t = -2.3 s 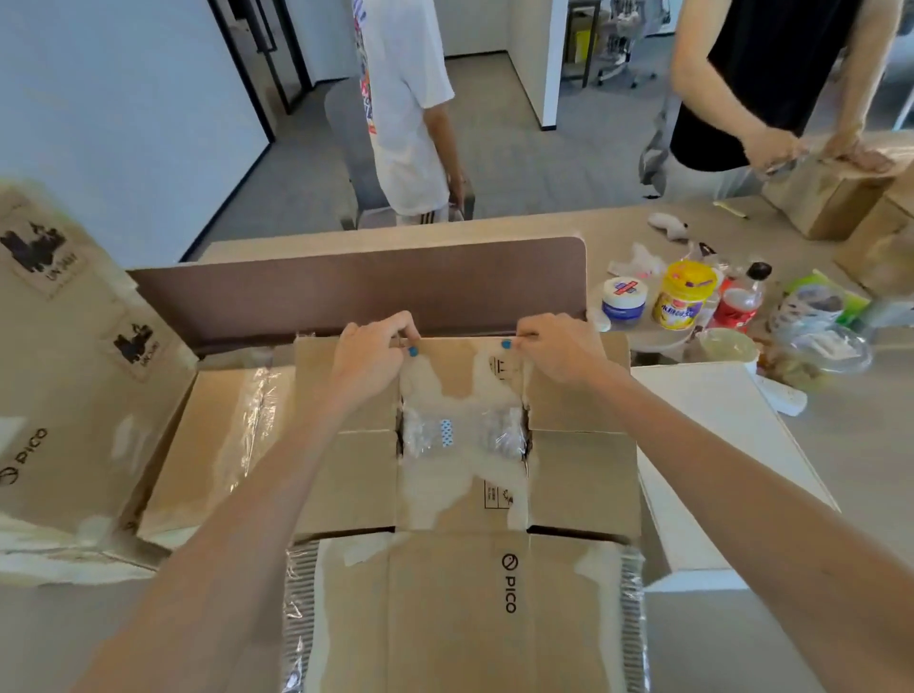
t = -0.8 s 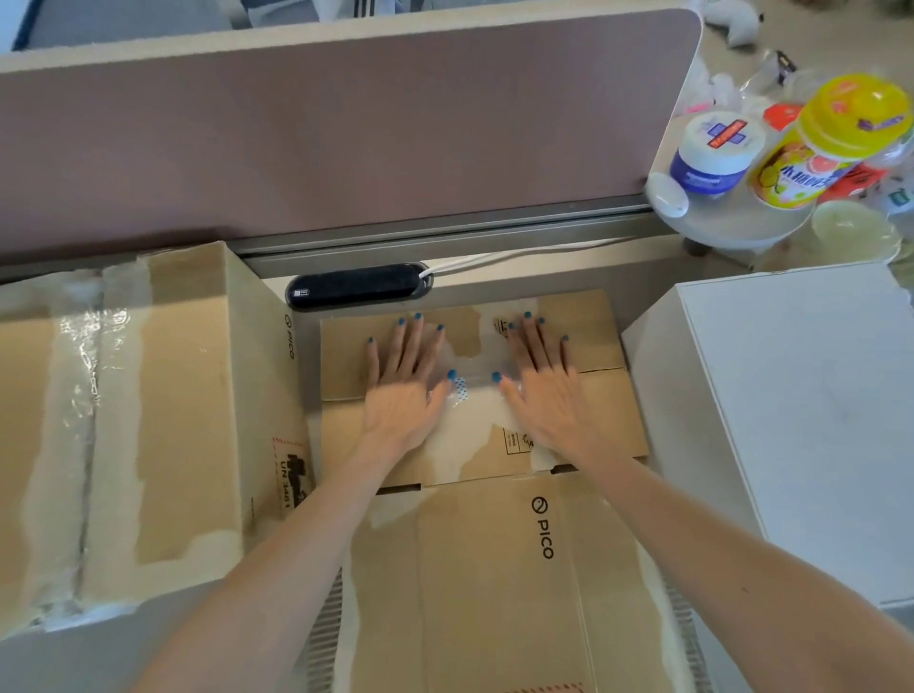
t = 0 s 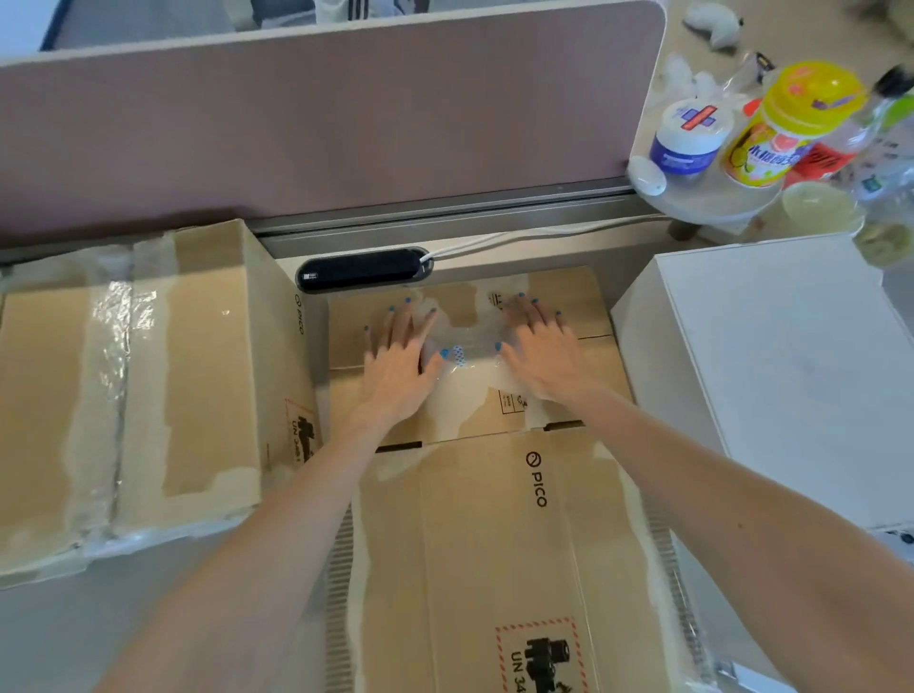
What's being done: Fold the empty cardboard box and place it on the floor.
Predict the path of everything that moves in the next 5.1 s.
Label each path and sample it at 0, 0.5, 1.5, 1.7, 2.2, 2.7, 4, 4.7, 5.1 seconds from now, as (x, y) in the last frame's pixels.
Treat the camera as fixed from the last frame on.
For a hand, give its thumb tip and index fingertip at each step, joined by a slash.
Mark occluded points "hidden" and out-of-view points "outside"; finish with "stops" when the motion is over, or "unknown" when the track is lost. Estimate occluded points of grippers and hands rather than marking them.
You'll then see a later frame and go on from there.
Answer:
flattened cardboard box: (488, 500) (493, 502) (494, 509) (495, 513) (495, 503) (499, 524) (510, 582) outside hidden
left hand: (438, 352)/(430, 307) (447, 453)/(435, 403) (444, 513)/(429, 459) (448, 564)/(427, 503) (447, 565)/(425, 509) (394, 598)/(349, 554) (353, 641)/(328, 609) outside unknown
right hand: (504, 341)/(513, 302) (528, 443)/(526, 394) (540, 500)/(540, 446) (548, 544)/(553, 485) (543, 552)/(552, 493) (608, 586)/(619, 540) (685, 614)/(698, 602) outside unknown

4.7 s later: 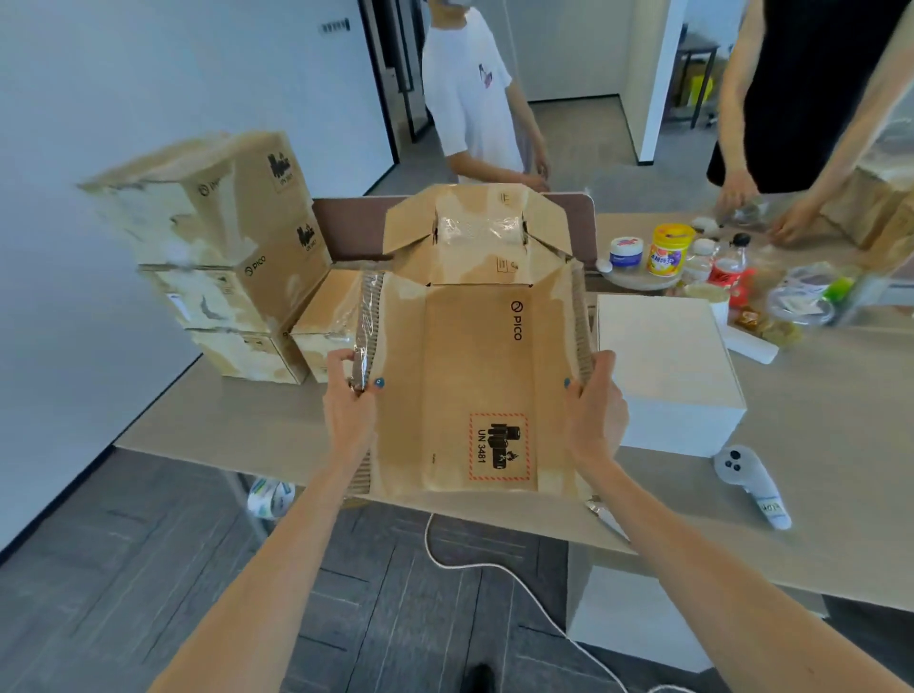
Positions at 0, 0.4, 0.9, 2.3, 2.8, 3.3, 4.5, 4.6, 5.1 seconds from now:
flattened cardboard box: (478, 336) (379, 290) (93, 343) outside outside (18, 559) (88, 557) (87, 557) (79, 553)
left hand: (371, 388)/(361, 362) (240, 390)/(216, 349) outside outside outside outside (58, 607)/(38, 620) (60, 606)/(38, 612) (112, 581)/(94, 574)
right hand: (583, 382)/(587, 377) (506, 344)/(511, 333) (252, 374)/(257, 347) (4, 418)/(6, 407) (25, 470)/(26, 461) (64, 524)/(64, 517) (134, 530)/(128, 518) (133, 531)/(126, 522) (134, 559)/(113, 552)

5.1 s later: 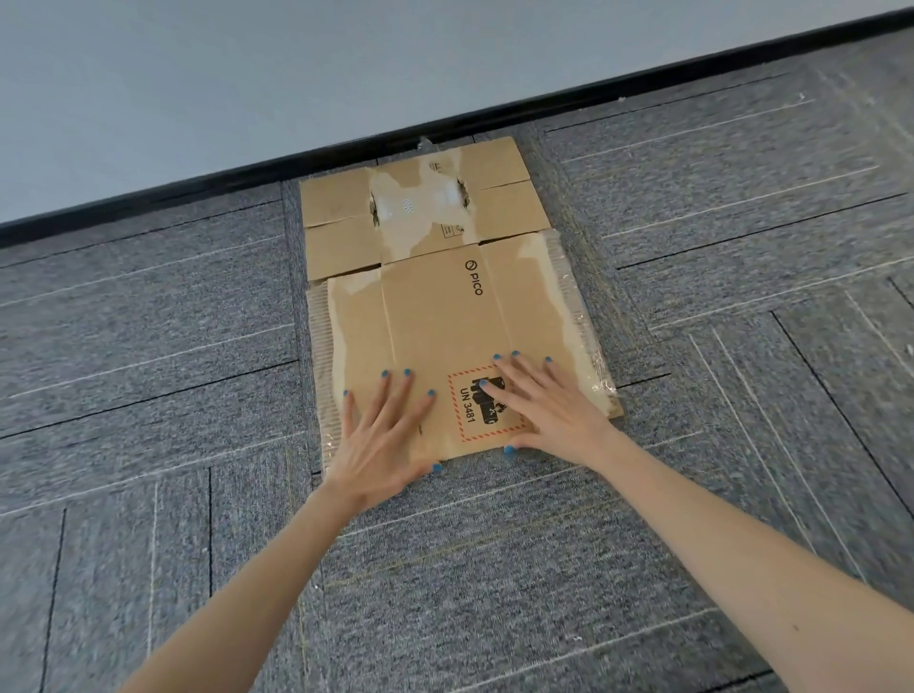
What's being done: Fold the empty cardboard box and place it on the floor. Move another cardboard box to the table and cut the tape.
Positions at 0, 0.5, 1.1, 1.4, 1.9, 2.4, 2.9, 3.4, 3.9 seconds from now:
flattened cardboard box: (437, 300) (433, 286) (427, 279) stops
left hand: (444, 461)/(427, 387) (437, 439)/(425, 370) (375, 468)/(376, 417) unknown
right hand: (504, 444)/(485, 375) (494, 421)/(473, 362) (515, 469)/(500, 402) unknown

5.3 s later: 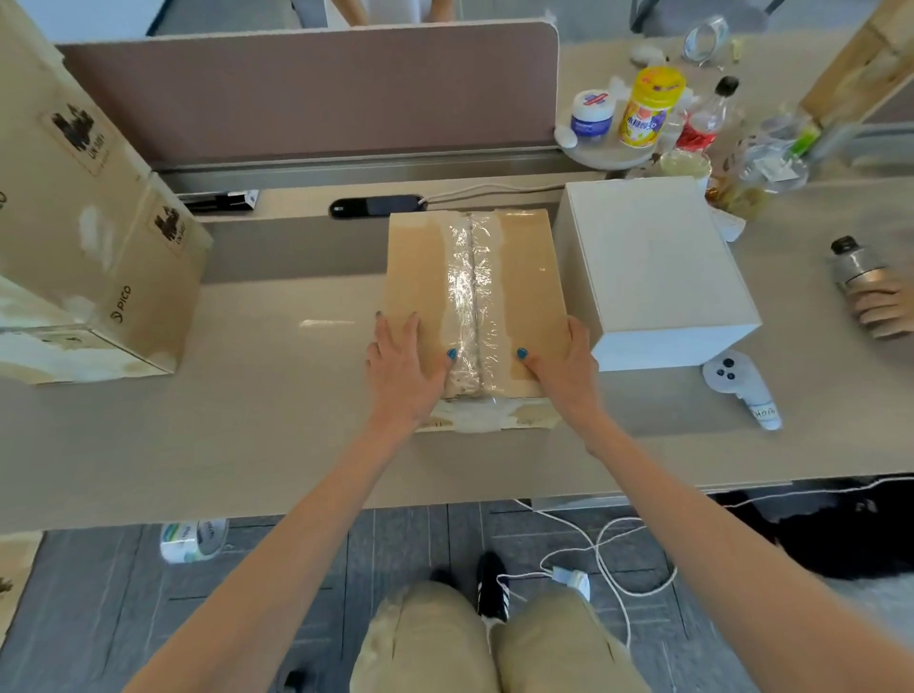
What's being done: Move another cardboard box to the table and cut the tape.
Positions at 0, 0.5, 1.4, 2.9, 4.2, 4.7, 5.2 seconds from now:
taped cardboard box: (476, 314) (474, 309) (477, 300) (476, 301) (477, 315) (482, 329) (431, 359)
white utility knife: hidden (634, 474) (545, 454) (513, 405) (494, 273) (481, 207) (463, 225)
left hand: (447, 352)/(413, 317) (474, 401)/(475, 360) (463, 384)/(469, 347) (440, 368)/(441, 346) (451, 276)/(444, 253) (450, 228)/(435, 207) (420, 252)/(412, 230)
right hand: (523, 346)/(560, 317) (611, 462)/(611, 440) (535, 444)/(538, 439) (512, 405)/(521, 402) (491, 268)/(500, 266) (479, 204)/(485, 201) (460, 218)/(468, 224)

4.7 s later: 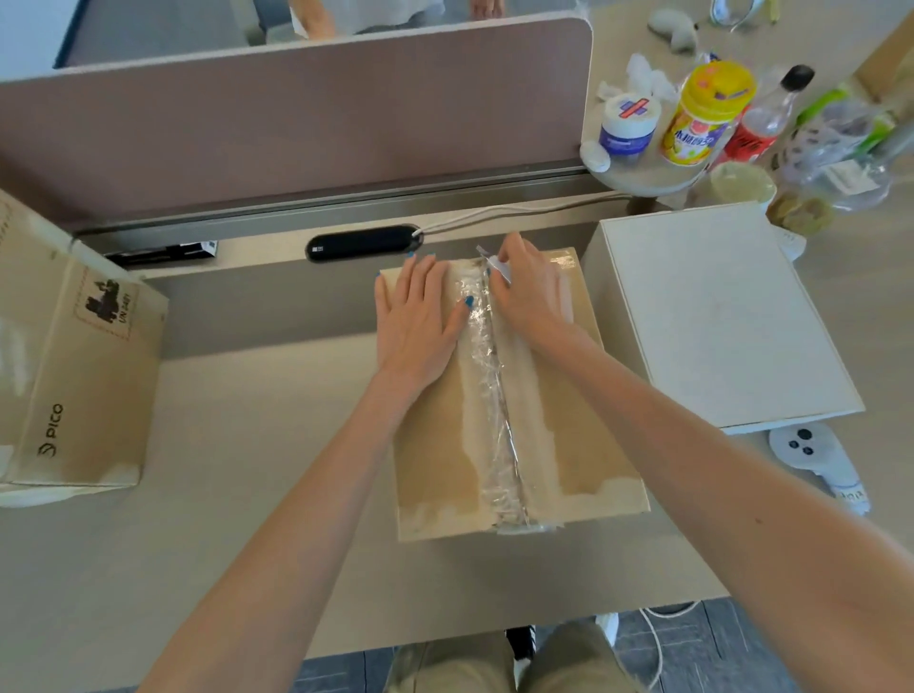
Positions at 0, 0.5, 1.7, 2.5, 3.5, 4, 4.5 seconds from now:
taped cardboard box: (503, 393) (446, 442) (435, 465) (435, 461) (461, 395) (463, 395) (455, 392)
white utility knife: (500, 269) (480, 300) (451, 298) (478, 292) (435, 275) (432, 280) (443, 336)
left hand: (463, 299)/(439, 266) (428, 340)/(414, 305) (410, 334)/(406, 316) (408, 331)/(406, 315) (397, 280)/(390, 266) (392, 285)/(387, 264) (394, 291)/(395, 264)
right hand: (497, 265)/(505, 260) (476, 293)/(487, 297) (460, 285)/(445, 288) (489, 287)/(472, 277) (450, 268)/(449, 274) (447, 280)/(443, 279) (460, 333)/(453, 331)

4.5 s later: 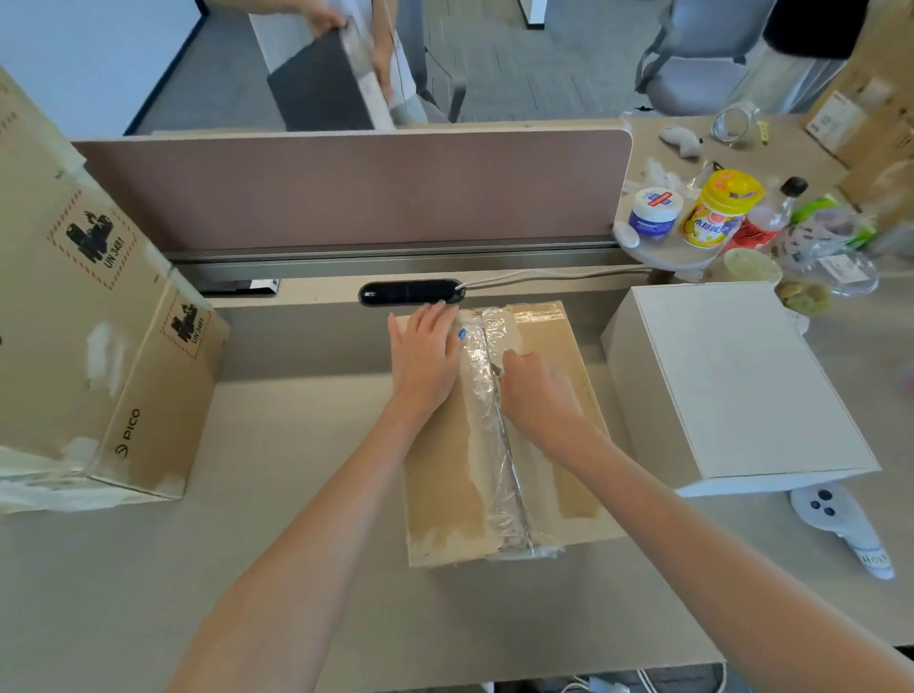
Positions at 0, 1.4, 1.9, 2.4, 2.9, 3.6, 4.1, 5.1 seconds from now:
taped cardboard box: (500, 429) (513, 459) (512, 457) (514, 459) (512, 463) (521, 474) stops
white utility knife: (500, 373) (528, 449) (522, 438) (534, 485) (555, 577) (580, 622) (612, 647) (647, 658)
left hand: (453, 333)/(454, 309) (485, 549)/(481, 492) (486, 548)/(481, 491) (489, 547)/(480, 492) (488, 549)/(480, 491) (494, 569)/(483, 502) (490, 585)/(495, 528) (491, 527)/(481, 497)
right hand: (516, 371)/(509, 369) (545, 442)/(537, 440) (536, 425)/(530, 430) (540, 466)/(540, 471) (560, 545)/(561, 553) (578, 597)/(577, 585) (603, 634)/(597, 608) (600, 551)/(616, 545)

